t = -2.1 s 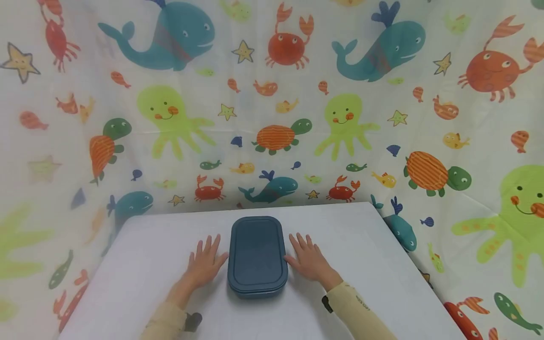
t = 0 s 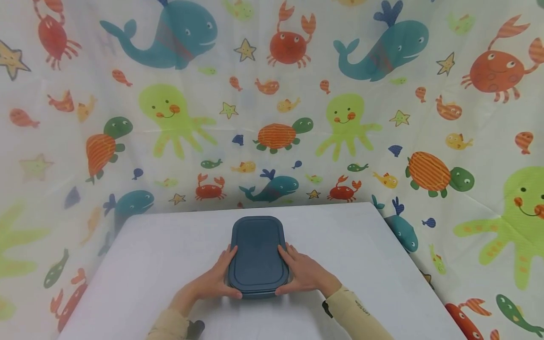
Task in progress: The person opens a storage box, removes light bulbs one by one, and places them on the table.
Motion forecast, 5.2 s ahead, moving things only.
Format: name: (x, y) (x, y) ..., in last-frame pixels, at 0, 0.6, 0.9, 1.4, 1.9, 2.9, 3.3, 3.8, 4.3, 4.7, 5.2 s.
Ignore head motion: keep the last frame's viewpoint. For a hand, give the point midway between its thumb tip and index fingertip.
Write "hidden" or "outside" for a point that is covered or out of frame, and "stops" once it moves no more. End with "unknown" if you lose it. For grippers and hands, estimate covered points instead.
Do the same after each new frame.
dark blue box lid: (258, 252) (257, 250) (252, 248) (235, 250) (220, 253) (200, 263) (195, 266) (191, 270) stops
right hand: (272, 270) (270, 268) (265, 266) (249, 270) (233, 273) (212, 283) (207, 287) (204, 291) stops

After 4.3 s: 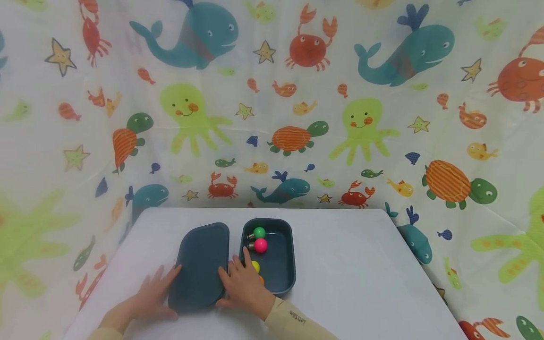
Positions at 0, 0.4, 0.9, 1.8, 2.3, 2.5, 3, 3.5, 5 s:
left hand: (173, 292) (172, 293) (173, 293) (205, 272) (232, 267) (236, 267) (241, 268) (242, 269) (239, 263)
right hand: (213, 289) (213, 289) (216, 288) (247, 256) (272, 246) (278, 244) (284, 241) (284, 239) (267, 224)

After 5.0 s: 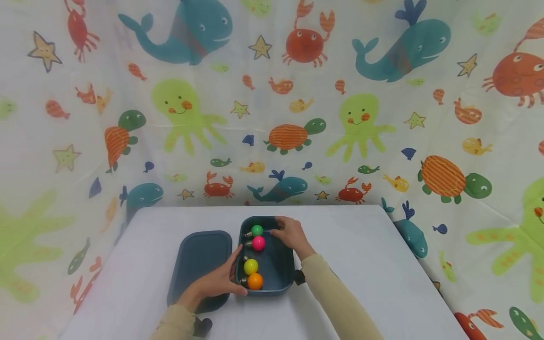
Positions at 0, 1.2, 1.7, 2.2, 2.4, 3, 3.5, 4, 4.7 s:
green light bulb: (257, 230) (257, 230) (256, 231) (256, 231) (256, 230) (255, 230) (256, 229) (263, 228) (278, 220)
right hand: (267, 226) (258, 229) (257, 230) (256, 231) (255, 231) (254, 229) (255, 229) (261, 227) (276, 219)

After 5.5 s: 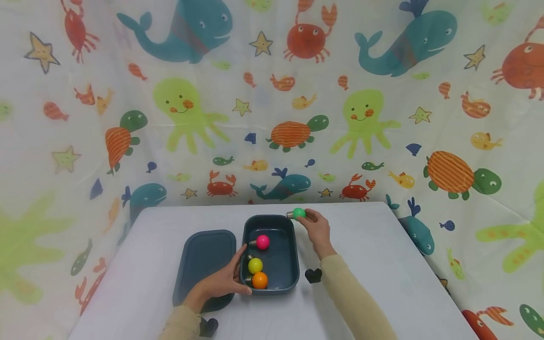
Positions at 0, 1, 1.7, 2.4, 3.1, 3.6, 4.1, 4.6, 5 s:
green light bulb: (298, 213) (321, 216) (329, 224) (328, 230) stops
right hand: (297, 213) (321, 216) (330, 225) (329, 231) (331, 226) (319, 216) (300, 212) (285, 212) (277, 213)

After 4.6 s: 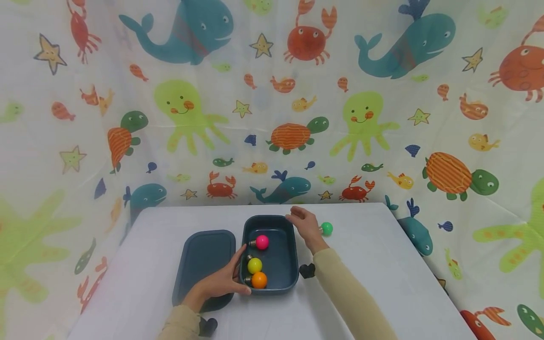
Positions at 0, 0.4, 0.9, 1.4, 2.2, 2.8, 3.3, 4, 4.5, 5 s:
pink light bulb: (262, 242) (262, 242) (262, 242) (262, 242) (262, 242) (262, 242) (261, 243) (260, 242) (261, 239) (269, 233)
right hand: (284, 211) (277, 213) (271, 216) (267, 218) (263, 227) (261, 233) (259, 237) (257, 238) (260, 235) (267, 229)

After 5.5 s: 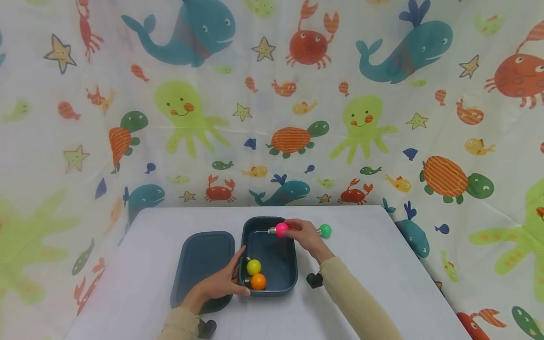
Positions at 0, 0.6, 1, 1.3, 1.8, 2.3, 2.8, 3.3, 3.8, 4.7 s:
pink light bulb: (281, 230) (308, 224) (323, 225) (328, 231) (327, 238) stops
right hand: (279, 227) (306, 221) (324, 224) (328, 230) (326, 236) (326, 236) (329, 227) (312, 219) (297, 218) (269, 223)

